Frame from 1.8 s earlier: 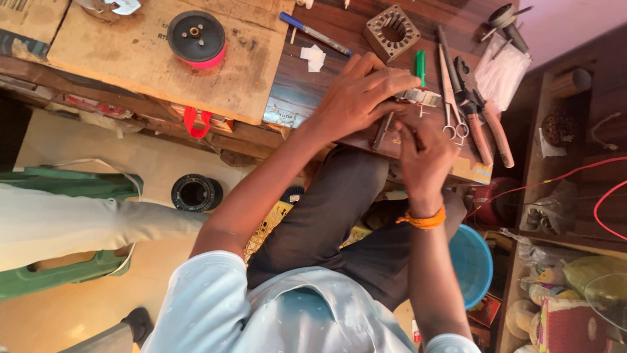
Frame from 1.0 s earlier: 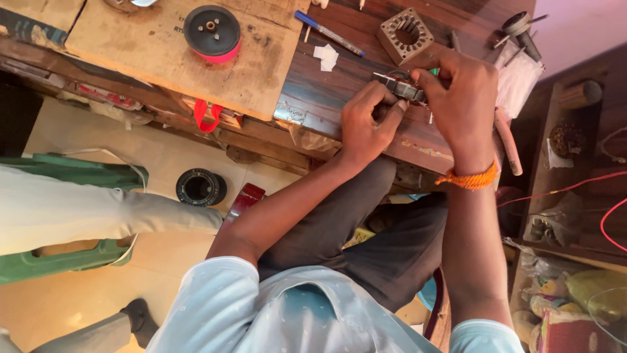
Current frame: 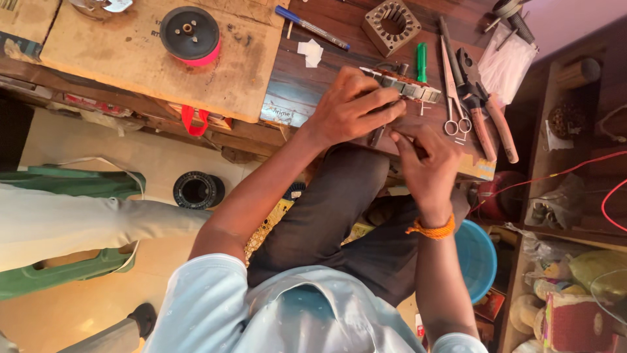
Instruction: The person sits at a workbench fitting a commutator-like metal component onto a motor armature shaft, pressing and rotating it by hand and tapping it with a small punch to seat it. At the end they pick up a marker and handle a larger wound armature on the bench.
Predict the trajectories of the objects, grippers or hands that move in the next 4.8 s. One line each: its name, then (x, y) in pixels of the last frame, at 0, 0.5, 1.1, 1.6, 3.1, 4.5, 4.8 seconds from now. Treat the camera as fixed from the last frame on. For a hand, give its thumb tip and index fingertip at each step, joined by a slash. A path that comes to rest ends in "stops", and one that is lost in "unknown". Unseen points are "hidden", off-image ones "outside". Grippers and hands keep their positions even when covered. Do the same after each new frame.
wound motor armature on shaft: (402, 87) (390, 83) (405, 90) (403, 89) (397, 75) stops
left hand: (391, 110)/(401, 104) (390, 96)/(380, 99) (404, 105)/(412, 67) (396, 109)/(416, 90) (356, 65)/(367, 57) (357, 84)/(375, 79) (391, 131)/(411, 116)
right hand: (397, 135)/(401, 130) (406, 63)/(414, 59) (429, 104)/(434, 100) (399, 116)/(400, 116) (401, 127)/(401, 111) (391, 127)/(401, 112) (388, 134)/(395, 124)

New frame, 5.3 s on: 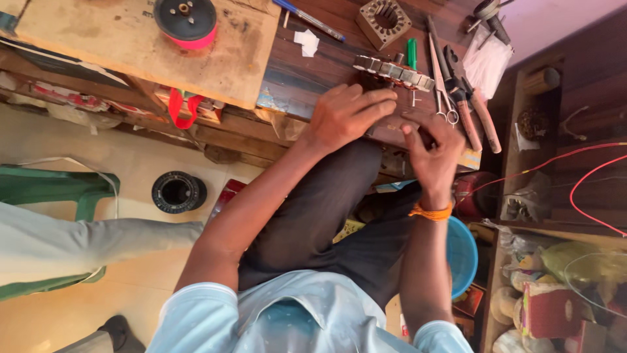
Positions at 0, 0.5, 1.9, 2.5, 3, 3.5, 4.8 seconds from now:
left hand: (380, 110)/(392, 101) (387, 86)/(386, 85) (393, 100)/(392, 95) (394, 84)/(383, 85) (392, 87)/(407, 60) (389, 87)/(404, 52) (387, 83)/(377, 89)
right hand: (403, 125)/(409, 114) (412, 41)/(421, 41) (404, 139)/(404, 132) (420, 47)/(429, 44) (417, 101)/(424, 97) (412, 97)/(415, 96) (404, 48)/(410, 43)

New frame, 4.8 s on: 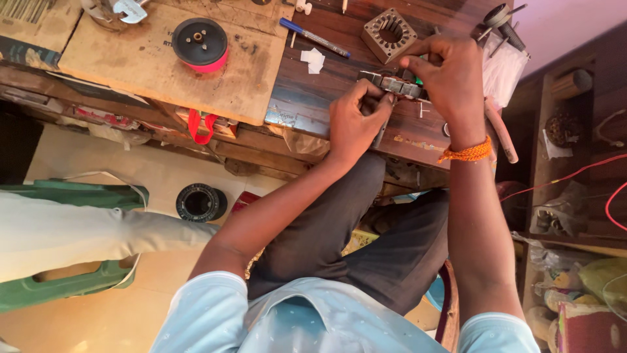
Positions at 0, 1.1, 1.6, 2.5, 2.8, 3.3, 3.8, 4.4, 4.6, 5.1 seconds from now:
wound motor armature on shaft: (396, 86) (409, 92) (390, 86) (403, 90) (401, 88) (392, 85) (405, 90) (404, 90) (406, 91) (398, 87)
left hand: (390, 96)/(381, 102) (394, 113)/(400, 103) (388, 97)/(378, 99) (394, 100)/(406, 70) (392, 117)/(398, 107) (388, 95)/(375, 99) (404, 101)/(415, 58) (400, 102)/(406, 70) (401, 105)/(411, 78) (392, 102)/(381, 102)
right hand: (407, 61)/(412, 56) (391, 125)/(399, 122) (407, 75)/(414, 71) (406, 116)/(406, 108) (391, 138)/(399, 132) (404, 67)/(407, 59) (437, 88)/(438, 87) (414, 110)/(419, 106) (401, 119)/(400, 111) (420, 120)/(426, 112)

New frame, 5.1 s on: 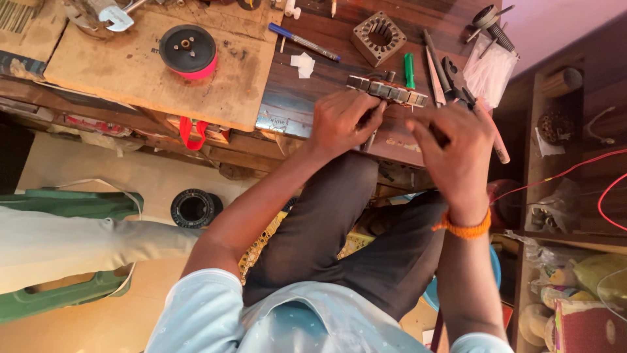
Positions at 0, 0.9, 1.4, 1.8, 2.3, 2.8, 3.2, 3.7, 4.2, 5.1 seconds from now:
left hand: (382, 106)/(371, 107) (380, 99)/(368, 105) (388, 109)/(389, 97) (391, 109)/(396, 64) (384, 116)/(386, 109) (380, 122)/(391, 114) (375, 101)/(372, 97) (378, 107)/(375, 108) (396, 111)/(399, 78) (397, 107)/(401, 82)
right hand: (410, 124)/(416, 115) (398, 67)/(403, 66) (418, 68)/(423, 64) (414, 105)/(419, 102) (388, 138)/(405, 143) (399, 141)/(398, 129) (395, 68)/(402, 65) (402, 55)/(407, 58) (434, 66)/(437, 64) (422, 99)/(424, 101)

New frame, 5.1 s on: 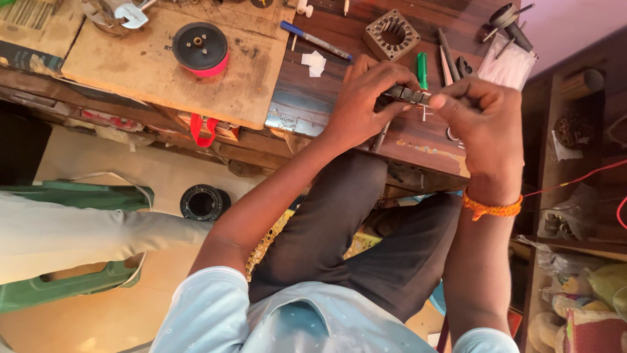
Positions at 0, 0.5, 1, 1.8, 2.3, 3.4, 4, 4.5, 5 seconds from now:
left hand: (409, 108)/(412, 83) (408, 113)/(417, 86) (388, 104)/(380, 102) (405, 108)/(418, 73) (396, 119)/(411, 101) (391, 114)/(392, 109) (401, 110)/(413, 70) (391, 108)/(381, 109) (390, 98)/(380, 101)
right hand: (434, 100)/(436, 102) (394, 137)/(399, 129) (418, 123)/(425, 119) (445, 85)/(446, 81) (402, 122)/(405, 117) (431, 72)/(434, 70) (399, 120)/(403, 112) (421, 118)/(429, 112) (424, 67)/(430, 65)

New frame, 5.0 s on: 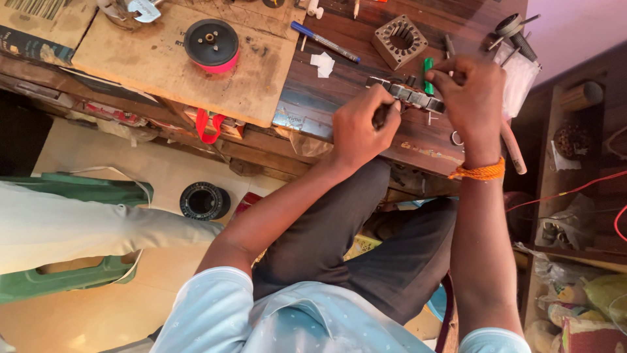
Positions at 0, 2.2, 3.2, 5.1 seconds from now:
blue marker pen: (325, 42) (378, 250) (432, 276) (488, 218)
right hand: (431, 72)/(437, 70) (377, 235)/(368, 217) (412, 262)/(402, 253) (502, 225)/(489, 204)

